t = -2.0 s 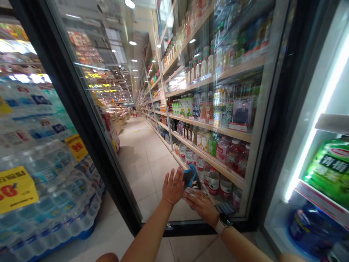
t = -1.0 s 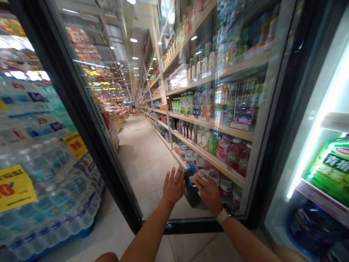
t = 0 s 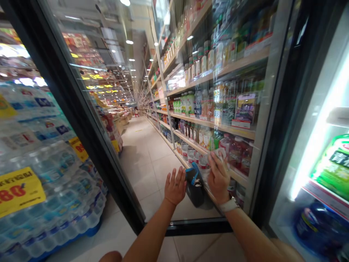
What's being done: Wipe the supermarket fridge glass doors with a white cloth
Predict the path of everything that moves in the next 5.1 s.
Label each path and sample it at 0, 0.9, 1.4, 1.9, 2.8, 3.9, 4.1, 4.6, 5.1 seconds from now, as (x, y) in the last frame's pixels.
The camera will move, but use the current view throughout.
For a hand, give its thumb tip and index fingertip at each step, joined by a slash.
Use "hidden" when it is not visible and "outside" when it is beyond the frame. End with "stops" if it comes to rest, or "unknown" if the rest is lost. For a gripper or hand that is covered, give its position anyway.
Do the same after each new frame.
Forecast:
white cloth: (218, 157) (198, 178) (217, 157) (194, 191) (219, 159) (202, 165) (220, 152) (200, 171) (197, 185)
right hand: (214, 169)/(209, 157) (202, 186)/(191, 184) (216, 169)/(210, 157) (197, 198)/(187, 194) (215, 171)/(210, 158) (205, 176)/(193, 170) (217, 165)/(210, 153) (202, 179)/(191, 172) (202, 194)/(191, 192)

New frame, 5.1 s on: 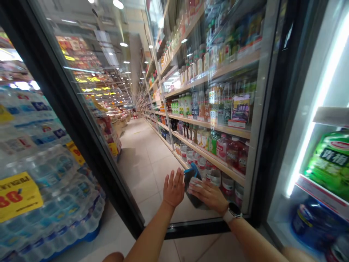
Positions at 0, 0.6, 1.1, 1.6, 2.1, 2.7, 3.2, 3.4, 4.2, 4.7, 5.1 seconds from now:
white cloth: (195, 185) (233, 149) (196, 175) (198, 177) (231, 153) (191, 195) (216, 157) (231, 150) (191, 195) (214, 161) (227, 152)
right hand: (199, 194)/(189, 192) (231, 159)/(230, 146) (201, 182)/(190, 177) (201, 186)/(191, 183) (226, 164)/(222, 150) (195, 202)/(186, 200) (215, 169)/(204, 161) (227, 161)/(223, 148) (194, 202)/(185, 201) (215, 170)/(204, 165) (223, 164)/(217, 152)

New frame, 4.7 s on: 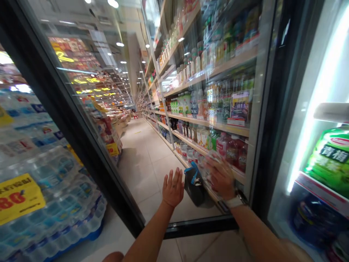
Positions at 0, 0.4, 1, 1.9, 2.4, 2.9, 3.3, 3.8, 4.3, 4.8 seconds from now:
white cloth: (213, 159) (226, 151) (190, 192) (231, 151) (192, 187) (199, 167) (208, 154) (191, 193) (194, 170) (202, 162)
right hand: (214, 169)/(202, 164) (221, 163)/(215, 151) (194, 199)/(185, 197) (225, 162)/(224, 149) (196, 194)/(187, 191) (203, 177)/(192, 172) (206, 165)/(198, 154) (195, 200)/(185, 198) (200, 179)/(189, 175) (202, 172)/(194, 162)

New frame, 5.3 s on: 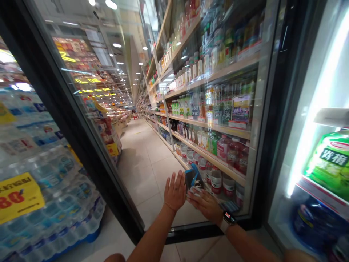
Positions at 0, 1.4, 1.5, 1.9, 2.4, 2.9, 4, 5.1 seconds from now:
white cloth: (193, 194) (192, 195) (191, 193) (222, 156) (213, 160) (193, 186) (196, 184) (212, 160)
right hand: (197, 202)/(187, 200) (196, 204)/(186, 202) (195, 203)/(186, 201) (219, 169)/(211, 159) (209, 172)/(204, 162) (196, 195)/(186, 191) (199, 192)/(189, 187) (208, 172)/(206, 160)

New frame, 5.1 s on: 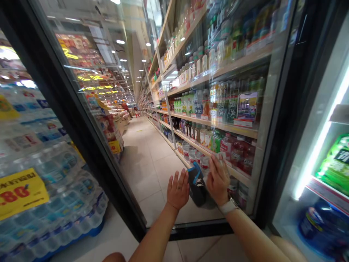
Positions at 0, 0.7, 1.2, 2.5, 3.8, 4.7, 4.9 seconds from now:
white cloth: (217, 159) (197, 189) (251, 150) (228, 158) (198, 179) (211, 165) (198, 181)
right hand: (213, 171)/(211, 159) (200, 197)/(191, 194) (246, 158)/(254, 144) (224, 169)/(215, 159) (203, 189)/(193, 185) (210, 175)/(202, 166) (202, 190)/(191, 186)

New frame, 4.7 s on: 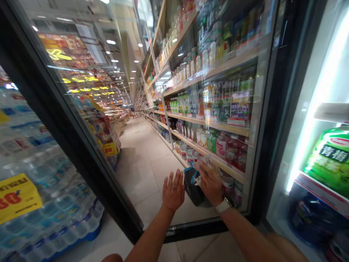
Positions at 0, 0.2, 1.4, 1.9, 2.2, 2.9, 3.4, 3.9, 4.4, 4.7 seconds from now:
white cloth: (204, 164) (193, 180) (191, 181) (225, 153) (220, 157) (231, 156) (217, 167) (215, 163) (224, 161) (205, 172)
left hand: (181, 185)/(181, 174) (182, 185)/(181, 175) (182, 187)/(182, 176) (183, 186)/(183, 176) (182, 186)/(183, 177) (181, 187)/(183, 178) (185, 188)/(187, 177) (199, 176)/(199, 161) (199, 176)/(198, 161) (198, 175)/(197, 160)
right hand: (203, 174)/(195, 165) (196, 189)/(186, 185) (189, 189)/(181, 185) (220, 167)/(216, 153) (215, 169)/(213, 156) (227, 167)/(221, 156) (216, 178)/(215, 166) (216, 173)/(210, 163) (219, 174)/(218, 161) (205, 183)/(195, 175)

